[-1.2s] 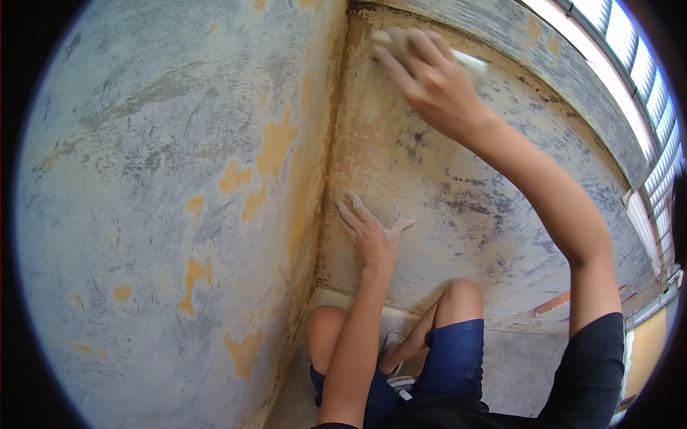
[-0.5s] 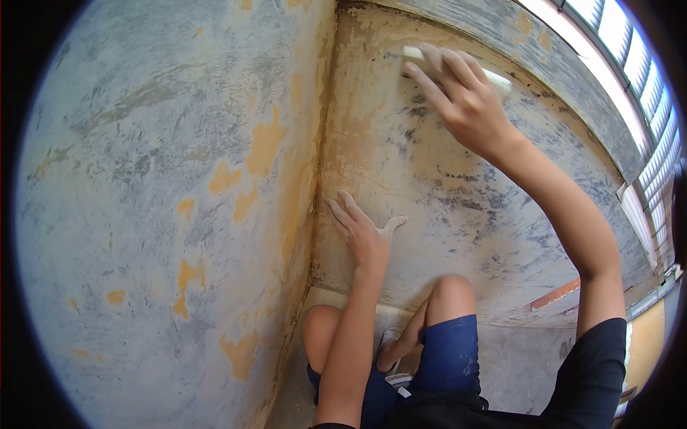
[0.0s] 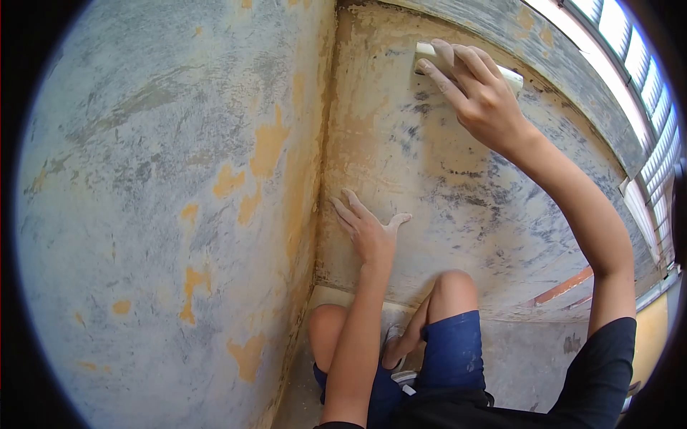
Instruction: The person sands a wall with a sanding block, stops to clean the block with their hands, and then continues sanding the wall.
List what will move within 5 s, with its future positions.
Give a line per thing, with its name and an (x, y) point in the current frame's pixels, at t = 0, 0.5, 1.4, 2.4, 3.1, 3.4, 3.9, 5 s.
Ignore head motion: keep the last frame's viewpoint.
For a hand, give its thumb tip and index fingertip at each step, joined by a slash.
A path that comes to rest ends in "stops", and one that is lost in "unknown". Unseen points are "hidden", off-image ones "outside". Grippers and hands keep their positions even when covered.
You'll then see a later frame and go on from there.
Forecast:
white sanding block: (469, 68) (479, 76) (482, 68) (481, 75) (407, 48) (458, 94) (454, 90) (398, 57)
right hand: (440, 79)/(418, 54) (448, 88)/(428, 60) (453, 80)/(431, 52) (452, 92)/(437, 61) (387, 75)/(372, 47) (425, 106)/(413, 79) (423, 103)/(409, 79) (381, 84)/(362, 59)

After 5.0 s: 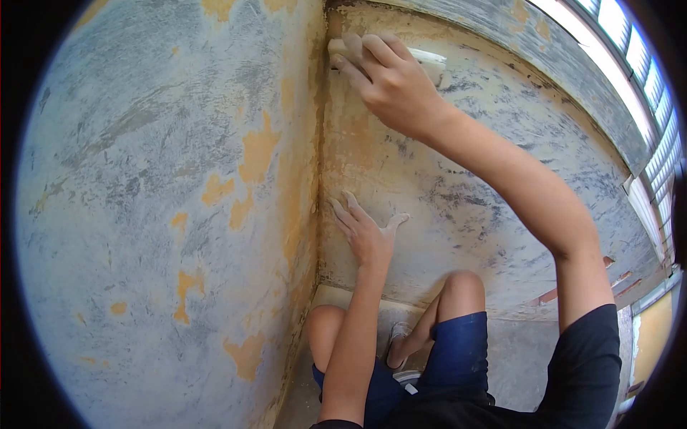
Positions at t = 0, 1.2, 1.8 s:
white sanding block: (389, 57) (385, 235) (384, 243)
left hand: (405, 217)/(343, 193) (361, 220)/(368, 206) (379, 233)/(372, 216)
right hand: (373, 84)/(353, 60) (388, 211)/(371, 204) (386, 223)/(374, 228)

